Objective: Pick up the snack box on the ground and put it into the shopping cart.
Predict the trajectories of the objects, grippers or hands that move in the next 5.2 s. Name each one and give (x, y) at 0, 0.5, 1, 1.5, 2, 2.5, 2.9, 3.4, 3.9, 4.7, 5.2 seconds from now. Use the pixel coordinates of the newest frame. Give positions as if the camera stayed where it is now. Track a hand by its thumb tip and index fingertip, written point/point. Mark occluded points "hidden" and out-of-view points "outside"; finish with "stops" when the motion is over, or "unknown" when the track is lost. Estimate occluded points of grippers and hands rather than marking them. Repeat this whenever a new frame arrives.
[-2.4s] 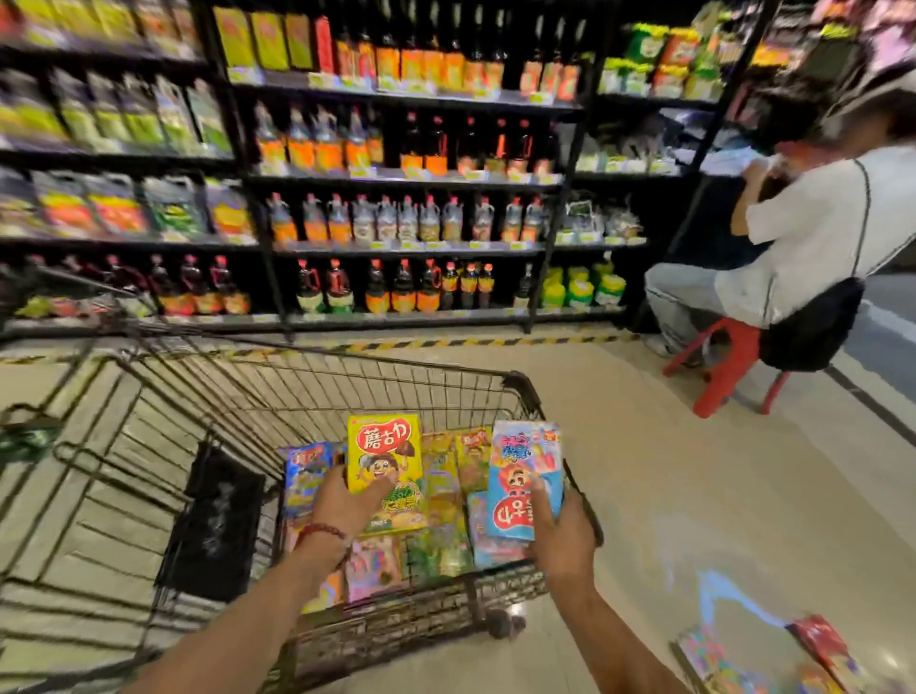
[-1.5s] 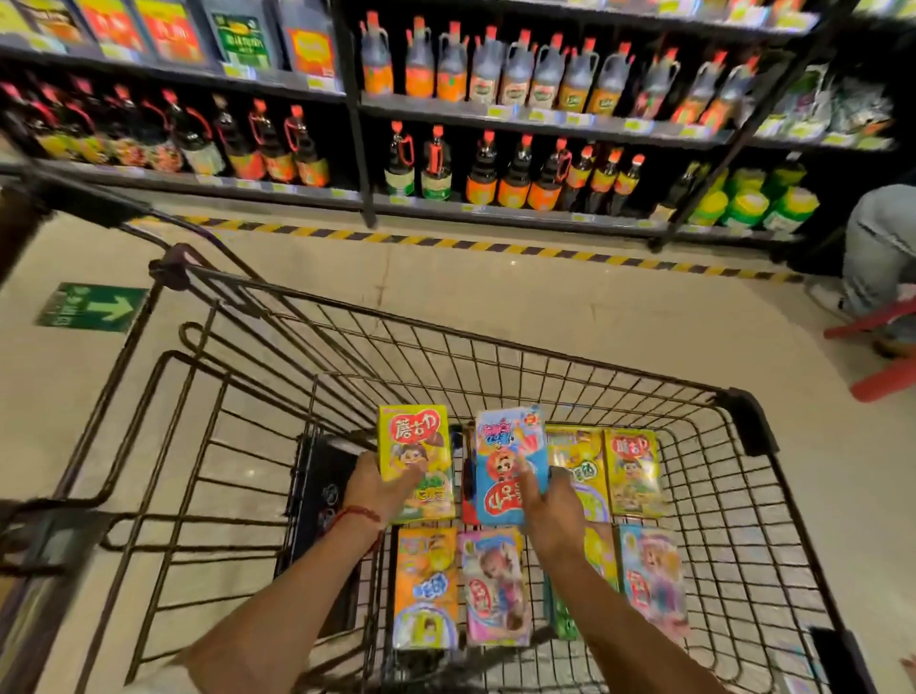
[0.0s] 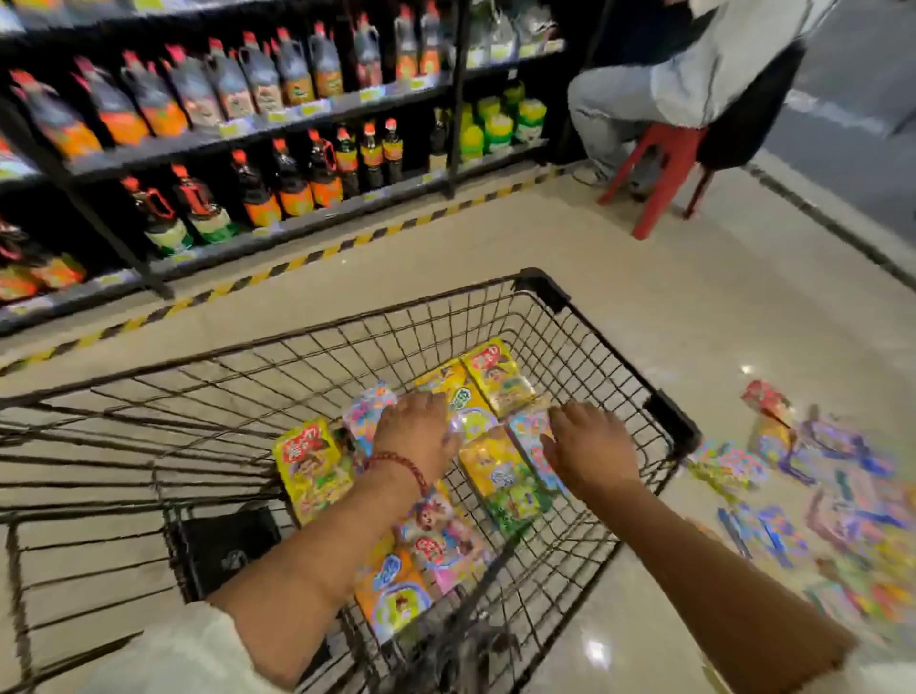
red and blue SpongeBob snack box: hidden outside outside outside outside outside outside outside outside (710, 597) (460, 422)
green and red SpongeBob snack box: hidden outside outside outside outside outside outside outside outside (878, 608) (552, 409)
left hand: (461, 423)/(443, 386) (812, 576)/(808, 510) outside outside outside outside outside outside outside (726, 596)/(706, 588) (478, 422)/(464, 418)
right hand: (551, 458)/(566, 444) outside outside outside outside outside outside outside outside (910, 640)/(903, 630) (565, 416)/(568, 418)

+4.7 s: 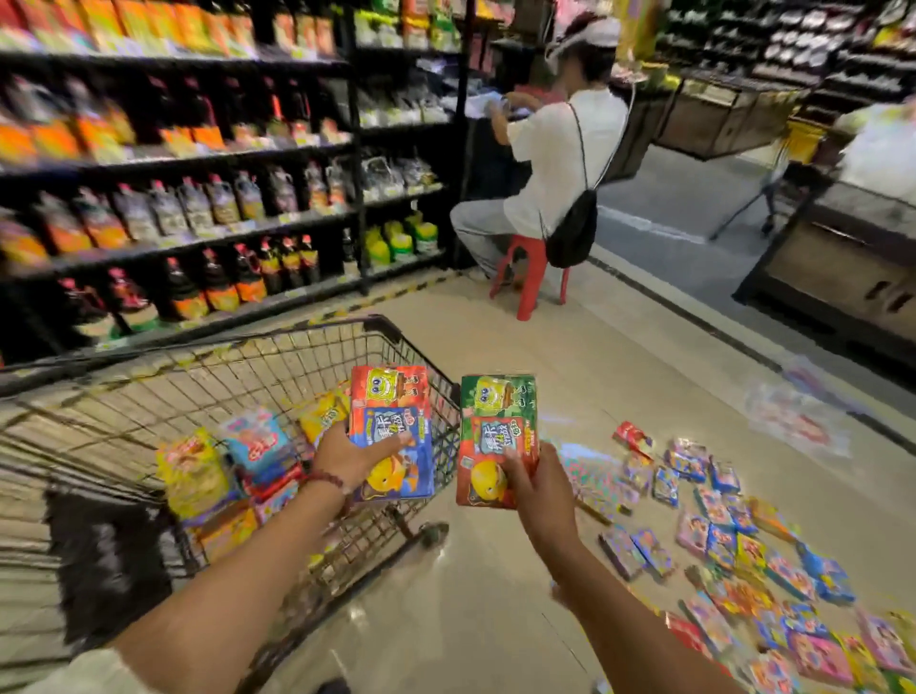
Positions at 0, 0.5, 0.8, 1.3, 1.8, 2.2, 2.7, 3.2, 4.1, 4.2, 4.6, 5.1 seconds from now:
red and blue SpongeBob snack box: (391, 431) (291, 387) (312, 390) (329, 413) (324, 418) (320, 407) stops
green and red SpongeBob snack box: (497, 439) (351, 372) (363, 372) (369, 381) (367, 391) stops
left hand: (407, 436)/(393, 429) (303, 386)/(294, 385) (324, 390)/(312, 386) (338, 413)/(323, 408) (335, 414)/(306, 424) (337, 394)/(307, 386) (472, 361)/(468, 326) (631, 482)/(630, 452) (612, 565)/(601, 541) (603, 573)/(590, 551) (577, 595)/(560, 577) (585, 587)/(561, 577)
right hand: (504, 448)/(513, 453) (359, 377)/(365, 381) (369, 373)/(378, 382) (372, 381)/(382, 391) (374, 389)/(389, 394) (388, 376)/(402, 377) (528, 420)/(546, 398) (678, 569)/(705, 554) (638, 597)/(654, 602) (629, 595)/(644, 601) (602, 604)/(617, 618) (599, 600)/(612, 612)

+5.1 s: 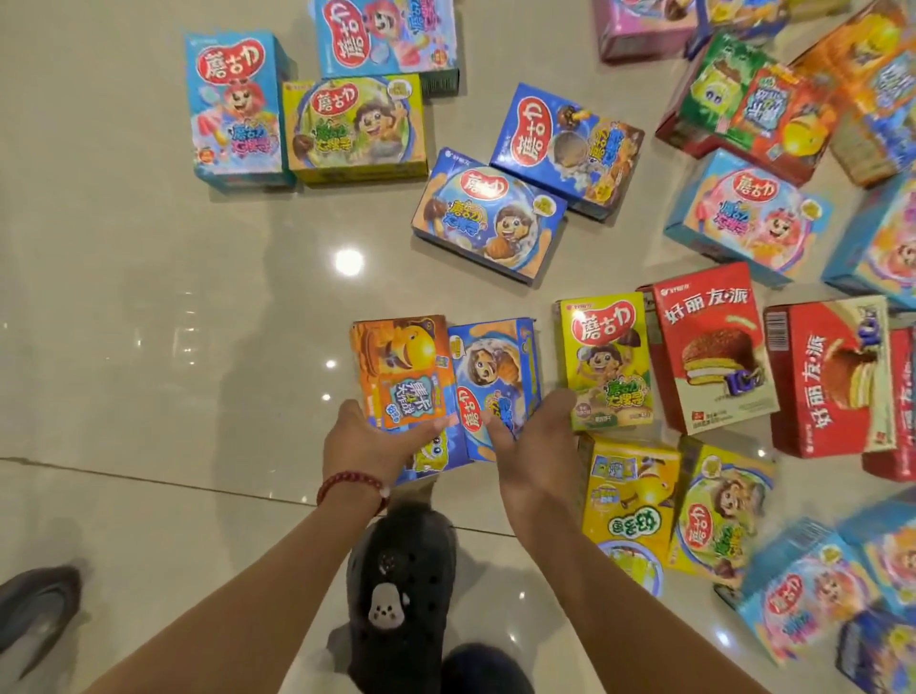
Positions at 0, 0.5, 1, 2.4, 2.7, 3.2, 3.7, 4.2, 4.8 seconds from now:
orange and blue SpongeBob snack box: (408, 395) (246, 407) hidden hidden hidden hidden hidden hidden hidden
blue mushroom biscuit box: (495, 386) (611, 374) hidden hidden hidden hidden hidden hidden hidden
left hand: (445, 415)/(390, 411) (301, 472)/(241, 425) unknown
right hand: (492, 411)/(534, 411) (675, 404)/(685, 385) unknown

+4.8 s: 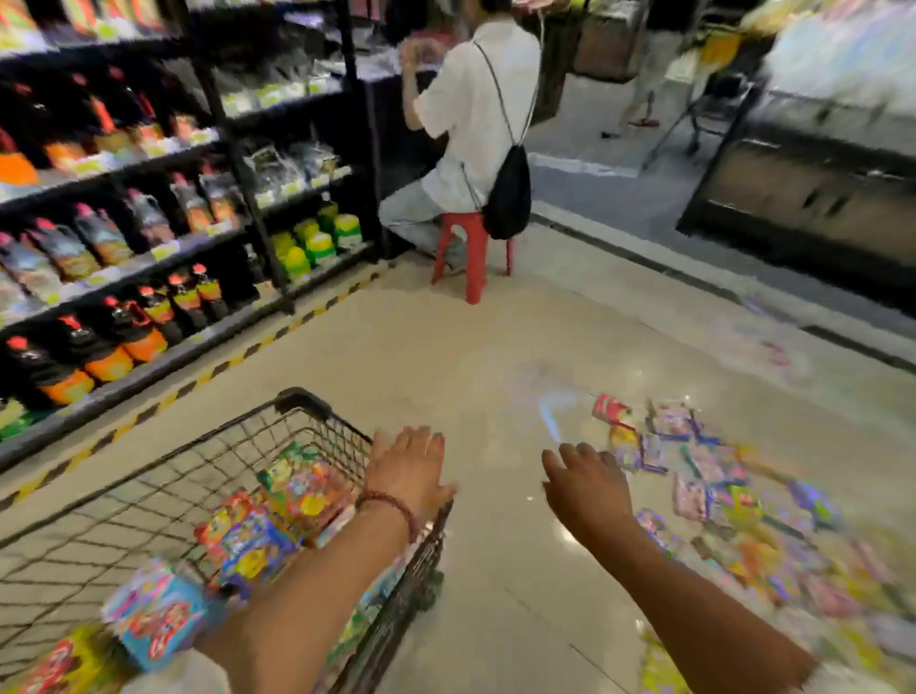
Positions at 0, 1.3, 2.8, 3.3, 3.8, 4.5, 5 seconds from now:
yellow fish cracker box: (664, 684) (664, 684) (655, 614) (676, 517) (662, 405) (317, 487) (233, 573)
yellow-green mushroom biscuit box: outside outside (715, 685) (773, 590) (772, 427) (424, 405) (316, 483)
left hand: (456, 475)/(441, 423) (685, 658)/(677, 629) (668, 621)/(649, 605) (689, 524)/(666, 509) (677, 411)/(645, 402) (335, 480)/(310, 483) (236, 556)/(207, 591)
right hand: (564, 511)/(559, 481) outside (722, 676)/outside (783, 585)/(810, 585) (788, 424)/(807, 409) (427, 399)/(437, 390) (312, 481)/(328, 464)

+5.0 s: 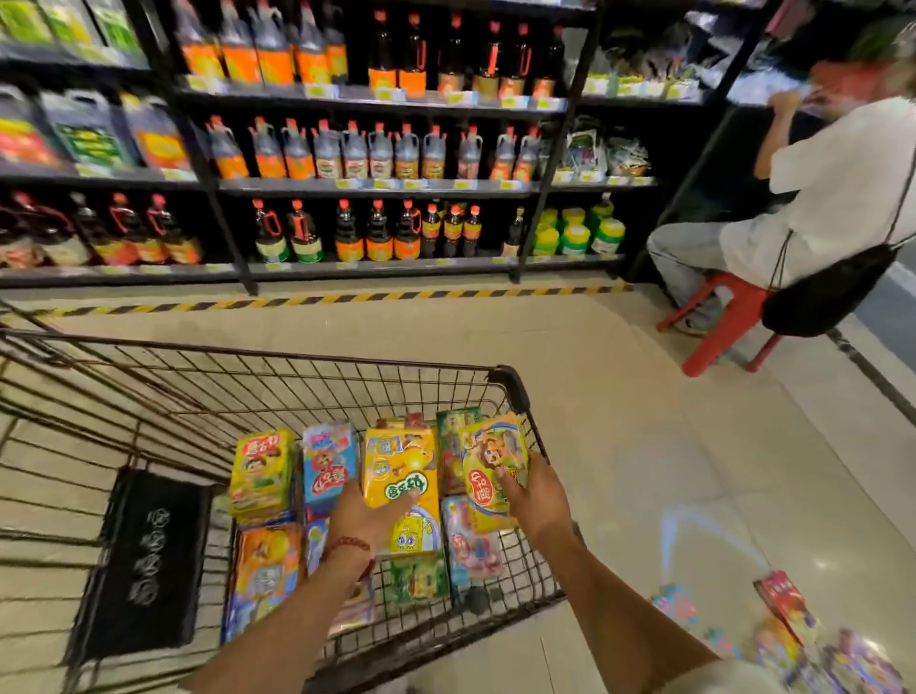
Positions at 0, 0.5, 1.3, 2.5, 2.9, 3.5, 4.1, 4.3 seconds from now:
yellow fish cracker box: (401, 489) (411, 547) (409, 547) hidden hidden hidden hidden hidden
yellow-green mushroom biscuit box: (495, 471) (480, 526) (478, 530) hidden hidden hidden hidden hidden
left hand: (416, 485)/(373, 481) (430, 539)/(385, 545) (420, 544)/(371, 542) outside/(873, 656) outside outside outside outside
right hand: (497, 470)/(514, 463) (482, 516)/(497, 521) (487, 528)/(503, 526) outside outside outside outside outside

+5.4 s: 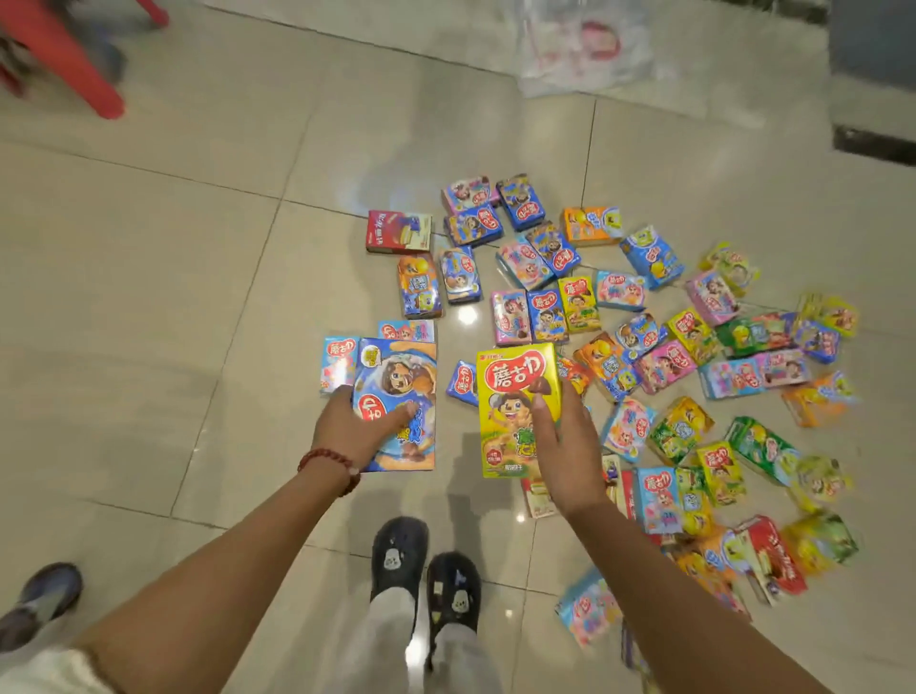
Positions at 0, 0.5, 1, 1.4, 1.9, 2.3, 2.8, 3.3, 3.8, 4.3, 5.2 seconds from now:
blue mushroom biscuit box: (395, 403) (91, 406) hidden hidden hidden outside outside outside outside stops
yellow mushroom biscuit box: (518, 409) (308, 394) hidden hidden hidden hidden outside outside outside stops
left hand: (412, 405)/(384, 394) (5, 480)/outside unknown
right hand: (535, 394)/(550, 375) (299, 348)/(357, 282) unknown

